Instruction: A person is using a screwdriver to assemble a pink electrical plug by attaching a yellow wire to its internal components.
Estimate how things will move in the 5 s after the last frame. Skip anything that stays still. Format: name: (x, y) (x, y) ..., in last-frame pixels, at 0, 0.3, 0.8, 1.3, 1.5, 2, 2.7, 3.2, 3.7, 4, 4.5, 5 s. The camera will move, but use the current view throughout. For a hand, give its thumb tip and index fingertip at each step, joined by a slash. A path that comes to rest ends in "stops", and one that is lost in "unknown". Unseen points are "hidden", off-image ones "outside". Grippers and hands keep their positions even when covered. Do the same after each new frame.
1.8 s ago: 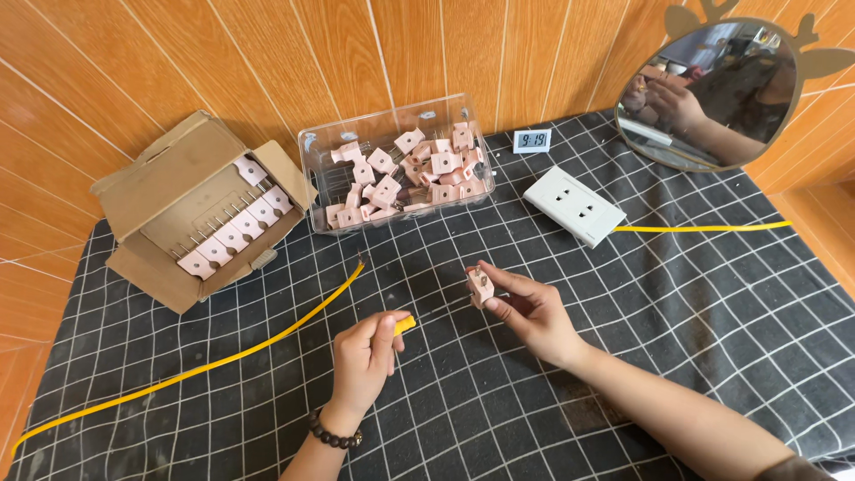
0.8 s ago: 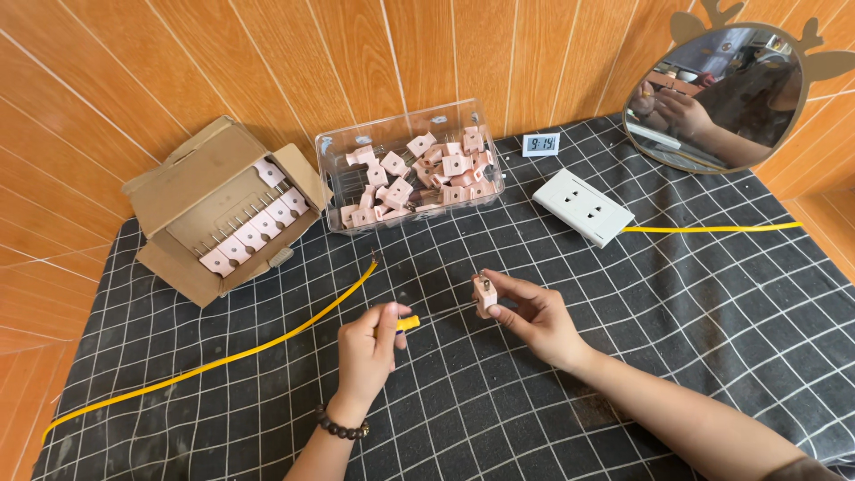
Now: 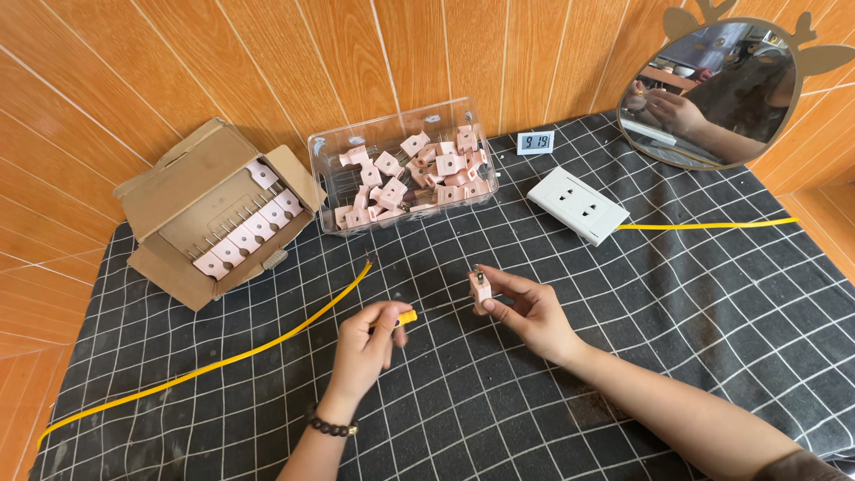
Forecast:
pink plug casing half: (477, 293) (478, 294) (478, 293) (475, 298) (475, 296) (480, 291) (477, 297) (476, 295) (489, 278) (486, 282) (483, 286) (441, 286)
pink plug casing half with ribbed interior: (485, 291) (486, 292) (486, 291) (483, 296) (483, 295) (488, 290) (486, 295) (485, 293) (497, 276) (494, 280) (491, 283) (491, 275)
left hand: (394, 312)/(413, 311) (409, 320)/(410, 297) (408, 316)/(415, 302) (396, 308)/(408, 307) (405, 313)/(412, 312) (414, 318)/(417, 299) (403, 309)/(415, 315) (407, 311)/(416, 315) (411, 312)/(414, 305) (424, 317)/(427, 312) (427, 317)/(427, 310) (411, 307)/(407, 300)
right hand: (487, 307)/(480, 267) (482, 303)/(478, 263) (484, 301)/(480, 264) (480, 303)/(474, 270) (480, 303)/(475, 268) (483, 294)/(476, 263) (480, 300)/(475, 270) (481, 297)/(477, 269) (487, 284)/(494, 257) (483, 293)/(493, 262) (483, 299)/(493, 267) (489, 282)/(487, 252)

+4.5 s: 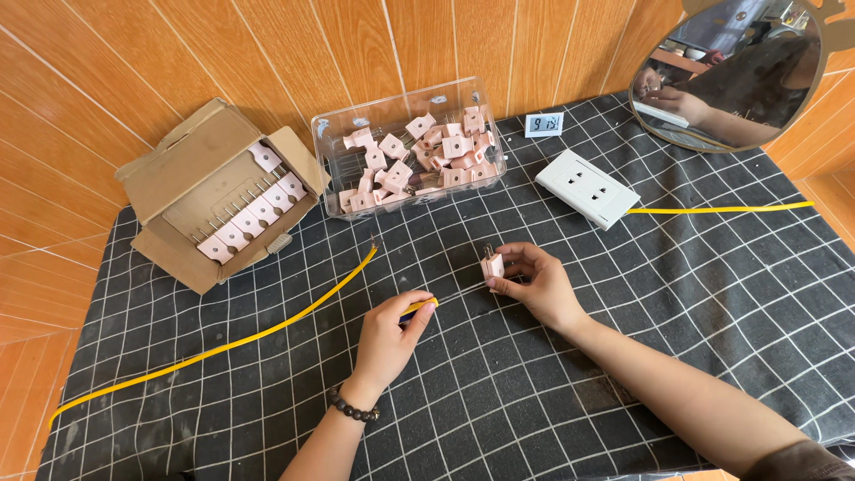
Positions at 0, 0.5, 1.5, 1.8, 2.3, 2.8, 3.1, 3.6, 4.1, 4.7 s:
yellow and blue screwdriver: (434, 301) (418, 290) stops
pink plug casing half: (489, 271) (447, 270) stops
pink plug casing half with ribbed interior: (497, 269) (498, 260) (534, 241) stops
metal plug prong: hidden (510, 240) (510, 240) (510, 240) (510, 240) (510, 240) (510, 240) (510, 240) (503, 251) (495, 264)
left hand: (432, 302)/(433, 295) (416, 292)/(412, 285) (408, 288)/(402, 282) stops
right hand: (488, 284)/(499, 252) (496, 267)/(493, 237) (469, 328)/(458, 301) (494, 275)/(491, 238) (490, 323)/(481, 302) (490, 308)/(482, 303) (492, 313)/(485, 309) (543, 273)/(538, 279) (505, 266)/(505, 239) (503, 263)/(505, 259)

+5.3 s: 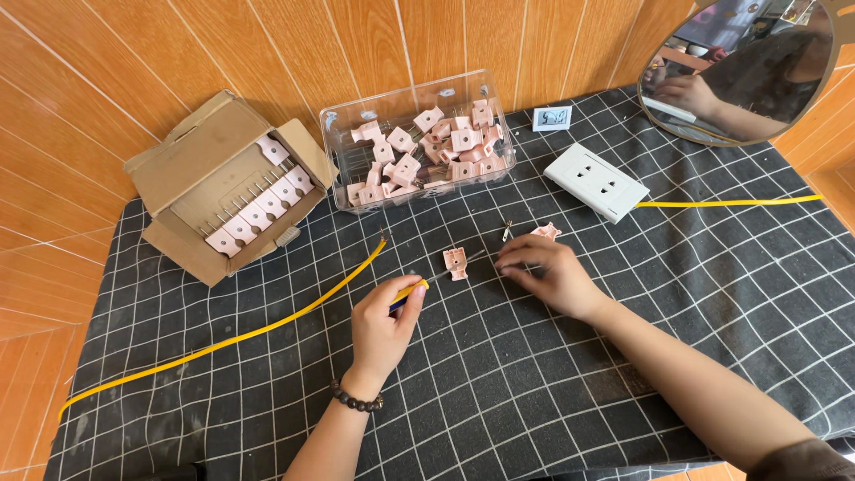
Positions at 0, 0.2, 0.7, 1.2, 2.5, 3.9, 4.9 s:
yellow and blue screwdriver: (425, 283) (435, 291) (444, 297) (443, 296) (440, 297) stops
left hand: (422, 287)/(420, 279) (433, 294)/(430, 285) (446, 301)/(442, 289) (443, 303)/(441, 291) (419, 291)/(433, 291) (422, 296)/(434, 298) (422, 291)/(430, 292)
right hand: (503, 271)/(496, 263) (513, 256)/(505, 250) (515, 263)/(504, 258) (512, 267)/(504, 263) (507, 271)/(501, 267) stops

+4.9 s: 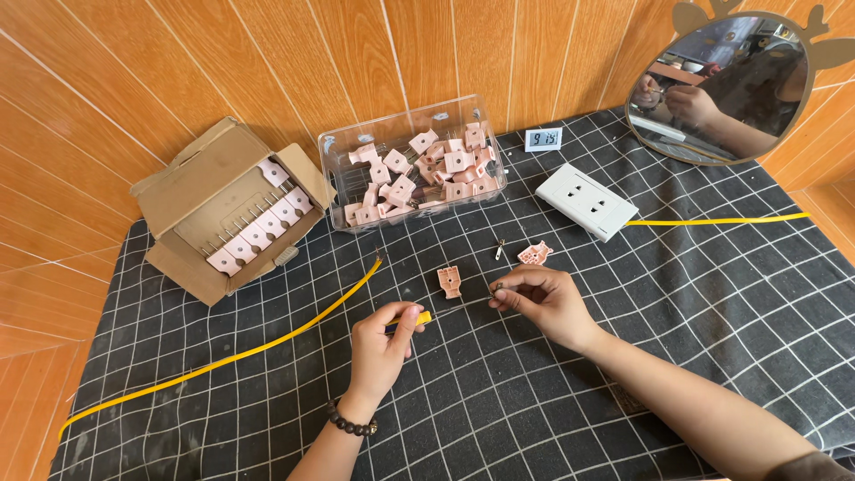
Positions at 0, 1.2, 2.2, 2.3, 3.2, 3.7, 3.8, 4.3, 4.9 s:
yellow and blue screwdriver: (429, 317) (427, 320) (431, 317) (434, 319) (437, 318) (433, 314) (433, 319) (435, 317) (421, 300)
metal plug prong: (500, 249) hidden (503, 283) stops
left hand: (415, 312)/(424, 312) (410, 311)/(416, 310) (429, 322)/(427, 311) (429, 324)/(430, 316) (428, 320)/(434, 308) (418, 311)/(428, 306) (414, 309)/(429, 317) (427, 318)/(430, 313) (410, 302)/(411, 293)
right hand: (499, 298)/(493, 291) (517, 268)/(504, 256) (507, 281)/(497, 279) (505, 285)/(496, 282) stops

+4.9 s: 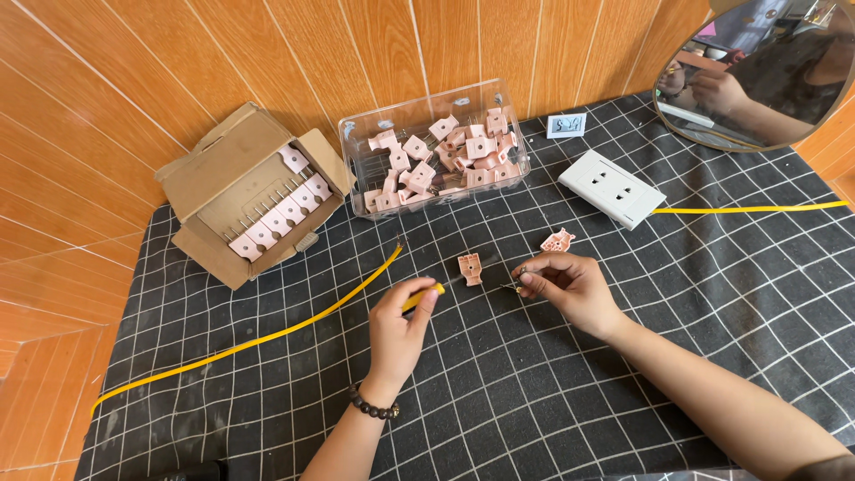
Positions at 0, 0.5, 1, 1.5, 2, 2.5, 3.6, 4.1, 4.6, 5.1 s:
yellow and blue screwdriver: (442, 287) (421, 285) stops
metal plug prong: (521, 275) (524, 269) (544, 243) (544, 245) (537, 248) (527, 262) (515, 296) stops
yellow wire with stripped end: (255, 342) (255, 342) (255, 342) (255, 342) (251, 351) (251, 355) (283, 357) (288, 360) stops
left hand: (433, 289)/(433, 280) (420, 293)/(414, 278) (448, 303)/(450, 291) (408, 285)/(409, 272) (392, 285)/(389, 274) (411, 283)/(413, 271) (481, 329)/(489, 314) stops
right hand: (523, 277)/(518, 273) (524, 273)/(519, 267) (546, 241)/(543, 236) (544, 243)/(540, 239) (537, 250)/(533, 248) (527, 260)/(522, 257) (518, 300)/(510, 296) stops

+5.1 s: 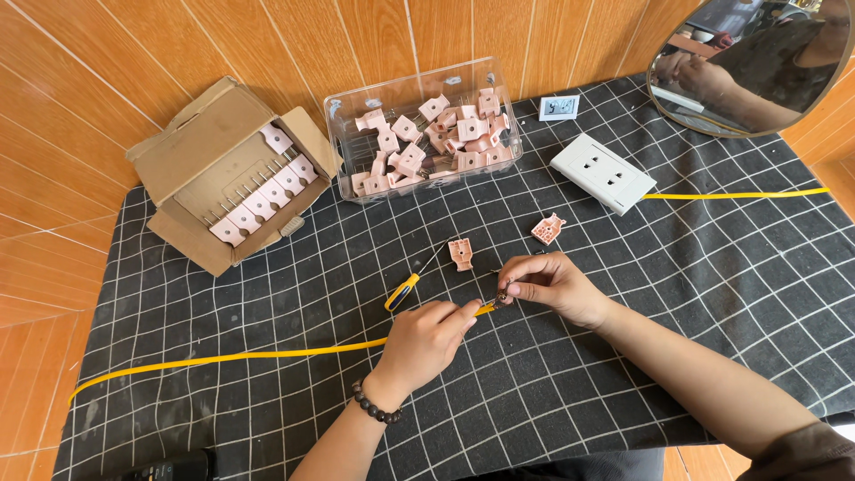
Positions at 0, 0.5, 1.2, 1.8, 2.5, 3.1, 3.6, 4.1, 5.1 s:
yellow and blue screwdriver: (415, 277) (415, 277) (414, 276) (425, 289) (441, 292) (440, 293) (441, 294) stops
metal plug prong: (504, 290) (501, 288) (509, 267) stops
left hand: (469, 320)/(481, 306) (471, 322)/(486, 306) (401, 292)/(405, 264) (418, 301)/(420, 269) (438, 298)/(438, 289) (436, 296)/(437, 292) (438, 296)/(438, 292) (440, 296)/(438, 294) (439, 298)/(442, 279)
right hand: (505, 291)/(501, 290) (503, 287)/(496, 284) (510, 264)/(502, 261) stops

